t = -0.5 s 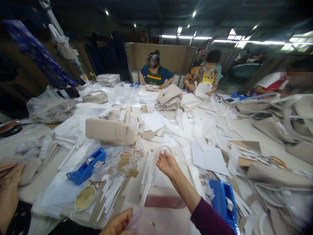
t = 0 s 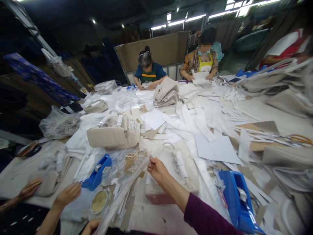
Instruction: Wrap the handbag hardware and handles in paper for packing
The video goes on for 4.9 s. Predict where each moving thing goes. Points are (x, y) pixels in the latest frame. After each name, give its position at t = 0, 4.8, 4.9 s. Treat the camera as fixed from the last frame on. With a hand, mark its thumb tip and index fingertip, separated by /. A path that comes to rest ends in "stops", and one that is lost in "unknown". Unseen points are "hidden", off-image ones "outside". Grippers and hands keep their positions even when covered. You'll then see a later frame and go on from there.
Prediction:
bag strap wrapped in white paper: (123, 191) (162, 177) (164, 179)
right hand: (150, 155)/(153, 159) (170, 181)/(163, 179) (171, 181)/(165, 181)

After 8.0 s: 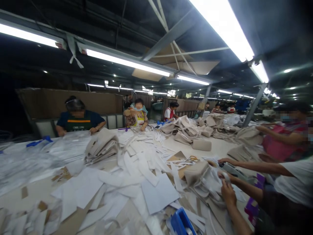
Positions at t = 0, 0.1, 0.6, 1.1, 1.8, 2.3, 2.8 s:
right hand: (202, 193)/(207, 202) (211, 188)/(216, 197) outside outside outside outside outside

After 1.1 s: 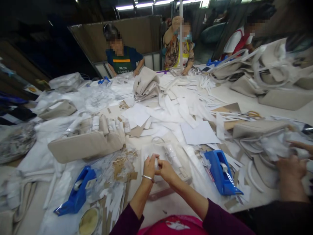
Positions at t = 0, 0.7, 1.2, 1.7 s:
bag strap wrapped in white paper: (156, 163) (154, 158) (153, 157) (148, 168)
left hand: (153, 153)/(156, 156) (153, 146)/(155, 150) (155, 146)/(156, 150) (151, 151)/(152, 151)
right hand: (154, 172)/(156, 171) (155, 165)/(154, 163) (152, 162)/(155, 161) (152, 161)/(154, 161)

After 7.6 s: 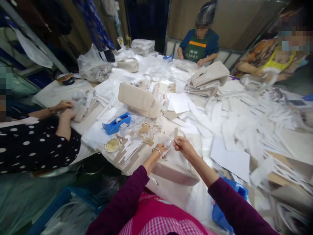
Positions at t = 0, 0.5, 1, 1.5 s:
small cardboard strip: (176, 134) (174, 151) (172, 149) hidden
right hand: (175, 142)/(177, 143) (177, 155)/(178, 156) (174, 152)/(175, 153) (170, 147)/(170, 148)

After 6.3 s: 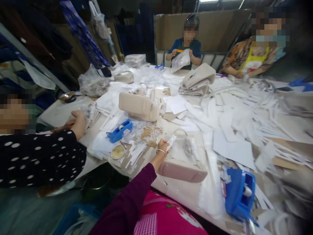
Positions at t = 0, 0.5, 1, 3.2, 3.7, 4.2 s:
left hand: (170, 140)/(168, 141) (168, 139)/(168, 138) (169, 144)/(166, 137) (170, 138)/(168, 139) (169, 138)/(169, 139) (159, 145)/(158, 143)

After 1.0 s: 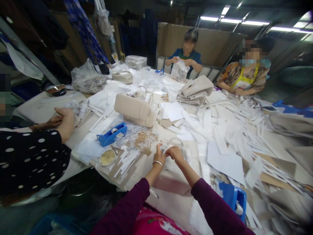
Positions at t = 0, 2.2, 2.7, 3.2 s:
left hand: (166, 154)/(163, 146) (167, 149)/(164, 149) (166, 148)/(166, 148) (155, 154)/(153, 152)
right hand: (168, 153)/(169, 155) (167, 151)/(167, 151) (167, 152)/(167, 149) (190, 159)/(190, 153)

